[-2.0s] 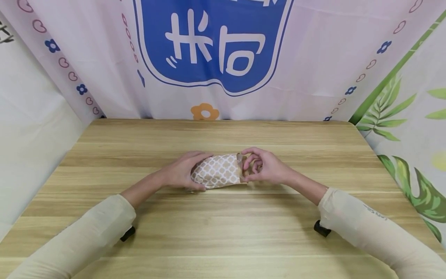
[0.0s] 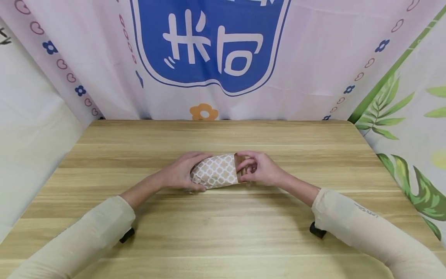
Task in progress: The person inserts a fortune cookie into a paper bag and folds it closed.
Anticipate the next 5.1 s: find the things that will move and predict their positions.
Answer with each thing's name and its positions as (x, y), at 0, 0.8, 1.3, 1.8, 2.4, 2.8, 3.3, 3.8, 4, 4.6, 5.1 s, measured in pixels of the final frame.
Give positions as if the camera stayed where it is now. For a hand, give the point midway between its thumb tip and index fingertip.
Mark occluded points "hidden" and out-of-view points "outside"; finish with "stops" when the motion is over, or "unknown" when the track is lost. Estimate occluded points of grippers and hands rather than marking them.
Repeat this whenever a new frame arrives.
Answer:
patterned paper bag: (216, 171) (219, 172) (220, 178) (226, 179) (231, 157) (231, 161) stops
wrapped fortune cookie: hidden hidden hidden hidden (232, 137) (233, 149) (233, 148) (233, 149) (233, 151) stops
left hand: (205, 172) (205, 171) (207, 167) (213, 168) (216, 153) (217, 157) (217, 158) (216, 159) (216, 161) (217, 162) (220, 149)
right hand: (232, 166) (244, 159) (252, 164) (241, 172) (240, 152) (238, 155) (237, 152) (237, 152) (237, 153) (235, 157) (236, 144)

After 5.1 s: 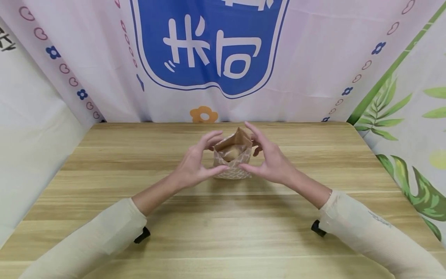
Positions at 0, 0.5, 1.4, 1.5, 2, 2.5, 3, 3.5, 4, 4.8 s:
patterned paper bag: (232, 165) (232, 165) (232, 165) (232, 165) (233, 170) (233, 175) (234, 179) stops
right hand: (235, 146) (230, 145) (232, 149) (232, 148) (233, 149) (233, 151) (235, 152) (236, 151) (237, 150) (244, 155)

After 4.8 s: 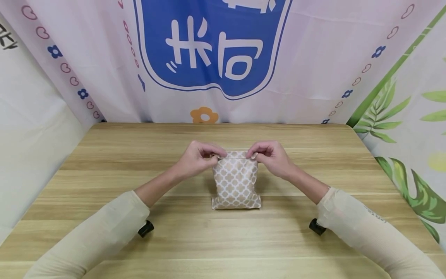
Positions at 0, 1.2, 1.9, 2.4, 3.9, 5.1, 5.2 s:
patterned paper bag: (236, 181) (234, 177) (232, 176) (233, 173) (238, 176) (240, 172) (240, 172)
left hand: (215, 157) (222, 155) (222, 153) (237, 150) (230, 152) (221, 148) (220, 148)

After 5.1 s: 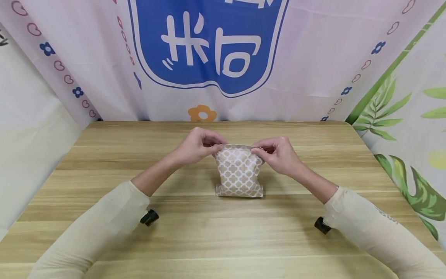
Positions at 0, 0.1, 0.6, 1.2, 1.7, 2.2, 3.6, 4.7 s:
left hand: (218, 147) (218, 147) (217, 147) (235, 147) (242, 148) (240, 149) (228, 149) (219, 147)

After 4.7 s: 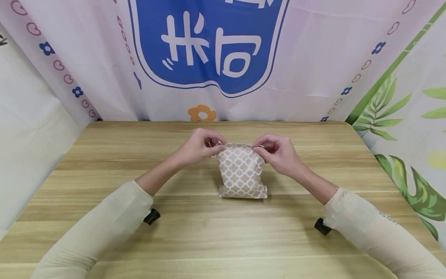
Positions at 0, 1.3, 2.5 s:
patterned paper bag: (241, 172) (236, 184) (236, 186)
left hand: (219, 147) (215, 158) (213, 158)
right hand: (247, 149) (243, 161) (243, 160)

